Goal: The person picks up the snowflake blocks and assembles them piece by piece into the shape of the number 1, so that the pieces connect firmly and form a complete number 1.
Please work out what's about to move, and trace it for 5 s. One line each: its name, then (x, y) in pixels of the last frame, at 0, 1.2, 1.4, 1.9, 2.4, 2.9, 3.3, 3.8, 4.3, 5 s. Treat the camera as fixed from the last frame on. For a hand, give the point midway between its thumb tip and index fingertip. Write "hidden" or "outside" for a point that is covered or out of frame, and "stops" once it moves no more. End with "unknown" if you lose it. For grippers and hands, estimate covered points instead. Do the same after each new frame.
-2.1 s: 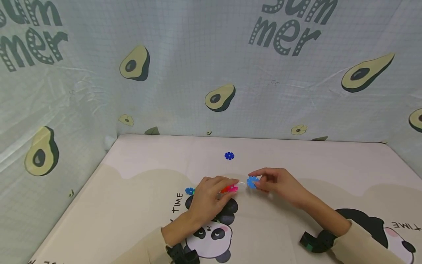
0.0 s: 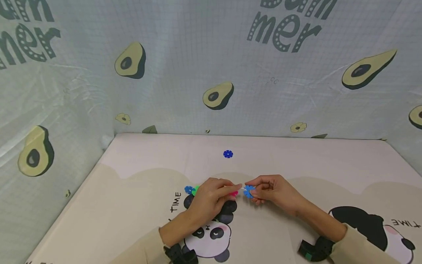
right hand: (246, 189) (246, 186) (246, 186) (246, 186) (248, 182) (248, 170) (238, 163) (228, 158) (225, 155) (224, 156)

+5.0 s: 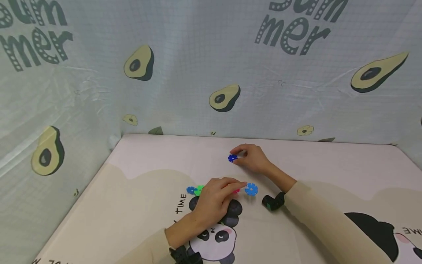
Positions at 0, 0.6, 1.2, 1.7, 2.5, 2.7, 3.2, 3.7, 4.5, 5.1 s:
dark blue snowflake block: (233, 158) (236, 157) (243, 166) (246, 171) (261, 176) (264, 180) (263, 183) (260, 183) stops
right hand: (230, 158) (232, 158) (240, 165) (243, 170) (260, 176) (263, 180) (262, 183) (260, 183) (259, 185) (258, 187)

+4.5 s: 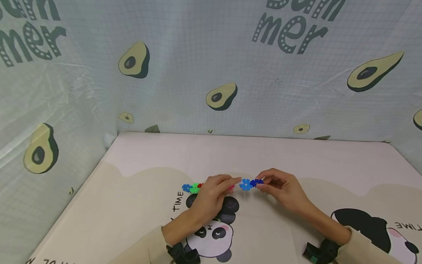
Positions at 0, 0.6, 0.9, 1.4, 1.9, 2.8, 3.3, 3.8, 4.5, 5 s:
multicolored snowflake block chain: (231, 188) (232, 189) (231, 190) (231, 191) (231, 191) (232, 192) (231, 185) (226, 179) (230, 180) (237, 182)
light blue snowflake block: (245, 185) (245, 187) (245, 187) (246, 187) (246, 189) (247, 188) (248, 179) (252, 169) (250, 160) (244, 157)
dark blue snowflake block: (256, 183) (256, 184) (256, 184) (256, 185) (256, 187) (256, 185) (257, 175) (260, 165) (256, 153) (246, 148)
right hand: (255, 184) (255, 186) (254, 186) (255, 187) (253, 189) (254, 187) (255, 176) (258, 166) (254, 153) (244, 147)

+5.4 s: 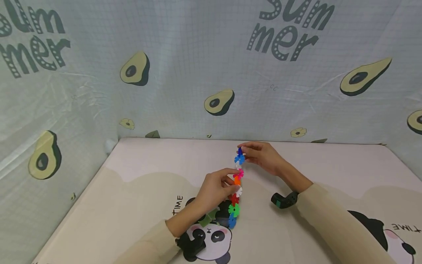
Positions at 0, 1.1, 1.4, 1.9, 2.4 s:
right hand: (238, 149) (233, 156) stops

